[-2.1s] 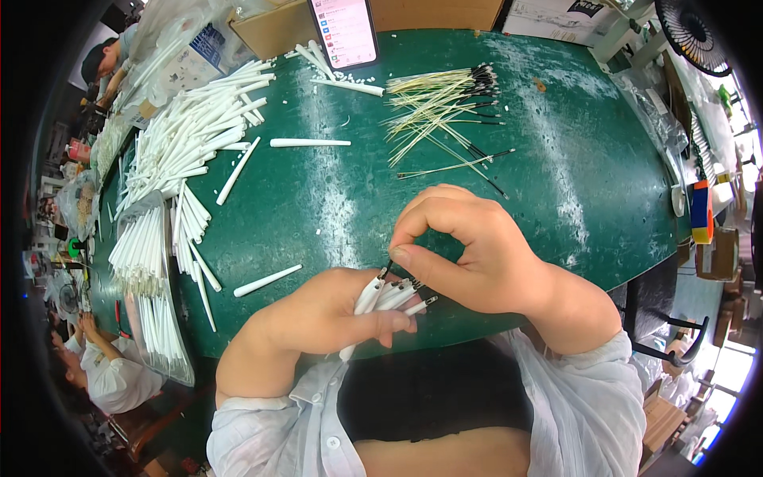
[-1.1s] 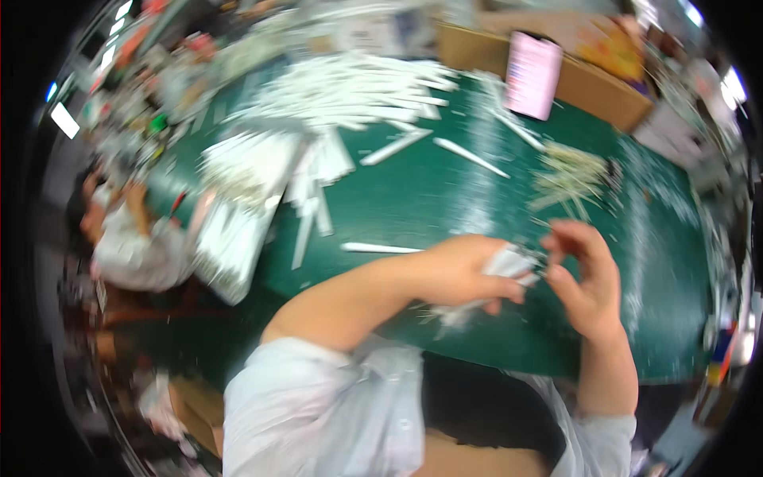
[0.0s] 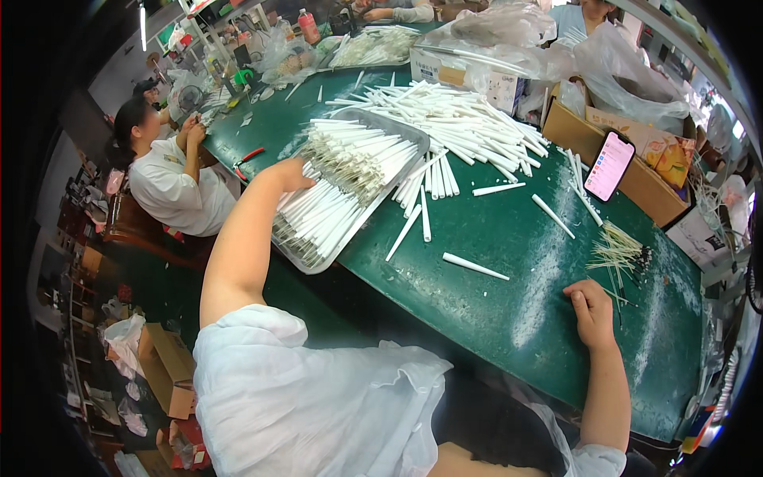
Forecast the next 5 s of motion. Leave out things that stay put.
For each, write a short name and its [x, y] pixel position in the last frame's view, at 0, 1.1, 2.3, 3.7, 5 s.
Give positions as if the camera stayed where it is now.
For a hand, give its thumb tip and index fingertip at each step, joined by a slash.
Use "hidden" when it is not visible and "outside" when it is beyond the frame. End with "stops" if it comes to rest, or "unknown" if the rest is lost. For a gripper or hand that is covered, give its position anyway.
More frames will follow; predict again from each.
bundle of white tapered tubes: hidden hidden hidden [496, 155] [571, 295]
white tapered tube: [589, 207] [589, 207] [569, 172] hidden hidden
left hand: [313, 187]/[303, 170] [535, 223]/[541, 217] [549, 162]/[562, 162] [476, 158]/[485, 144] [555, 322]/[563, 299]
right hand: [573, 292]/[569, 293] [558, 309]/[561, 306] [543, 324]/[546, 318] [543, 318]/[544, 314] [562, 313]/[594, 267]

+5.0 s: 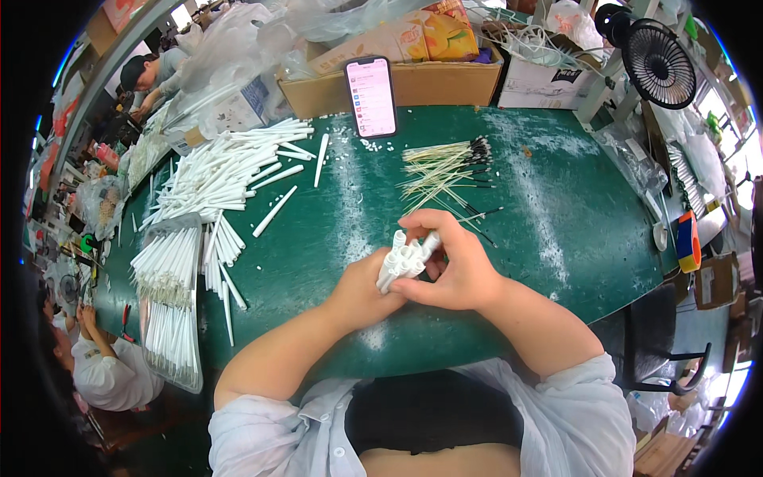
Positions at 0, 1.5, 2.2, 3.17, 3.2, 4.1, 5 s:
bundle of white tapered tubes: [403, 260] [461, 203] [332, 244] [369, 291] [371, 293] [362, 286] [375, 280]
thin wire with black tip: hidden hidden hidden [419, 245] [417, 252] [409, 259] [410, 253]
left hand: [413, 292]/[409, 261] [392, 288]/[409, 282] [353, 241]/[348, 222] [370, 290]/[382, 261] [373, 293]/[384, 266] [357, 285]/[369, 263] [358, 277]/[373, 258]
right hand: [393, 295]/[399, 222] [479, 167]/[480, 166] [414, 241]/[417, 233] [430, 242]/[423, 232] [428, 249]/[421, 238] [422, 251]/[405, 224] [422, 254]/[419, 233]

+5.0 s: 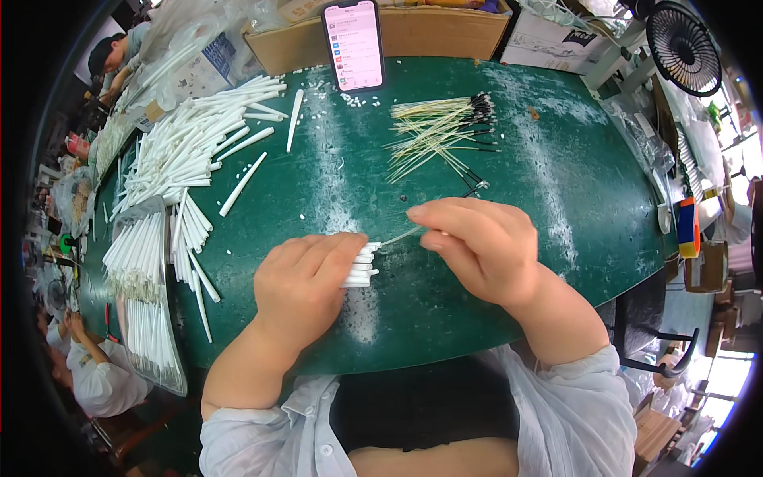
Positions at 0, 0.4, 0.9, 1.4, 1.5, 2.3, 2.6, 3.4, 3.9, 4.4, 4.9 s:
bundle of white tapered tubes: [360, 265] [300, 222] [295, 223] [347, 259] [360, 271] [343, 266] [349, 267] [352, 262] [352, 267] [362, 271] [357, 279]
thin wire with black tip: [403, 235] [372, 195] [371, 187] [386, 233] [388, 246] [381, 238] [381, 239] hidden hidden hidden hidden
thin wire with black tip: hidden [449, 164] [414, 201] [375, 241] [375, 241] [396, 230] [430, 237] [388, 241] [383, 240] hidden hidden
left hand: [340, 260]/[357, 239] [293, 227]/[302, 197] [284, 226]/[293, 198] [329, 253]/[341, 230] [340, 262]/[354, 241] [330, 258]/[343, 232] [334, 257]/[343, 236] [330, 259]/[346, 237] [325, 268]/[348, 236] [339, 267]/[353, 243] [330, 270]/[352, 243]
right hand: [419, 237]/[416, 213] [499, 139]/[495, 128] [411, 212]/[416, 156] [397, 245]/[402, 211] [387, 256]/[391, 218] [402, 231]/[399, 220] [413, 232]/[412, 217] [413, 240]/[404, 231] [408, 243]/[400, 234] [403, 253]/[385, 245] [388, 283]/[360, 231]

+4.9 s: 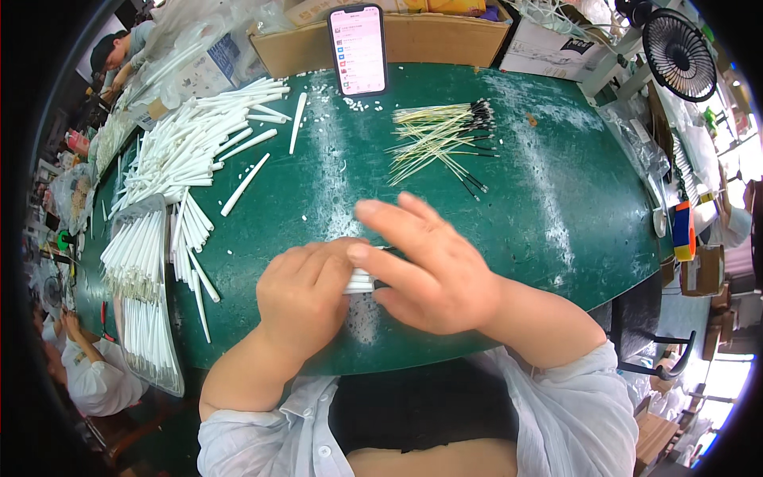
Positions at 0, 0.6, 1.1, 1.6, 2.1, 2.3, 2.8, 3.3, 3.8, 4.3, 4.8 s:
bundle of white tapered tubes: [359, 279] [364, 270] [360, 269] [358, 263] [339, 254] [340, 254] [333, 250] [331, 249] [319, 249] [328, 254] [352, 273]
bunch of thin black-tipped wires: [435, 147] [435, 147] [435, 147] [435, 147] [435, 147] [437, 172] [401, 197] [404, 191] stops
small bunch of black-tipped wires: hidden hidden hidden hidden [432, 224] [446, 251] [446, 251] [416, 252] [443, 225] [436, 234] [414, 242]
left hand: [333, 271]/[355, 244] [338, 267]/[357, 242] [339, 264]/[355, 244] [335, 259]/[351, 237] [316, 252]/[335, 226] [315, 257]/[335, 226] [316, 250]/[331, 223] [312, 246]/[328, 223] [305, 244]/[319, 219] [313, 252]/[330, 224] [335, 265]/[352, 238]
right hand: [390, 283]/[366, 231] [406, 246]/[406, 236] [405, 252]/[404, 245] [448, 169]/[456, 166] [454, 253]/[454, 251] [472, 181]/[453, 163] [412, 213]/[416, 203] [438, 253]/[445, 242] [487, 218]/[490, 210] [417, 279]/[417, 267] [419, 266]/[405, 250]

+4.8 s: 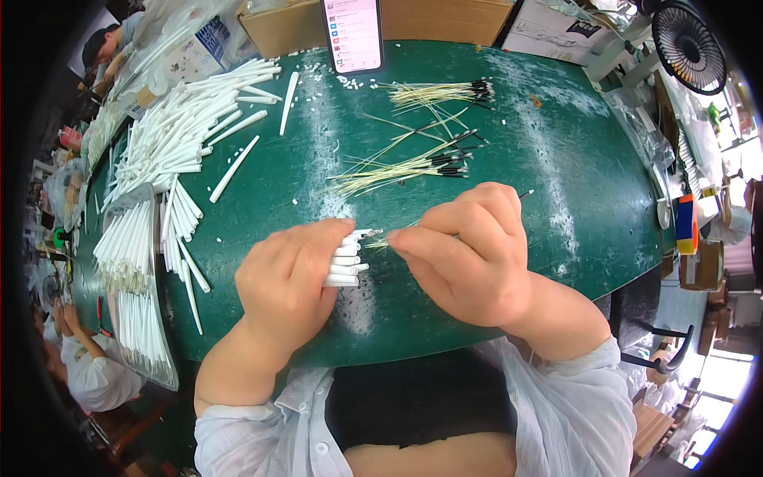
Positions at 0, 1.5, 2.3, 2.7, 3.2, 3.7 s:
bundle of white tapered tubes: [345, 260] [355, 264] [327, 242] [324, 240] [319, 243] [331, 244]
small bunch of black-tipped wires: [411, 227] hidden [416, 222] [429, 218] [429, 207] [427, 205]
left hand: [327, 252]/[344, 223] [331, 263]/[354, 231] [308, 240]/[326, 210] [310, 232]/[323, 211] [312, 230]/[321, 210] [317, 241]/[333, 212]
right hand: [417, 253]/[401, 236] [405, 249]/[406, 237] [429, 212]/[432, 210] [443, 211]/[445, 208] [447, 199]/[451, 192] [381, 214]/[383, 206]

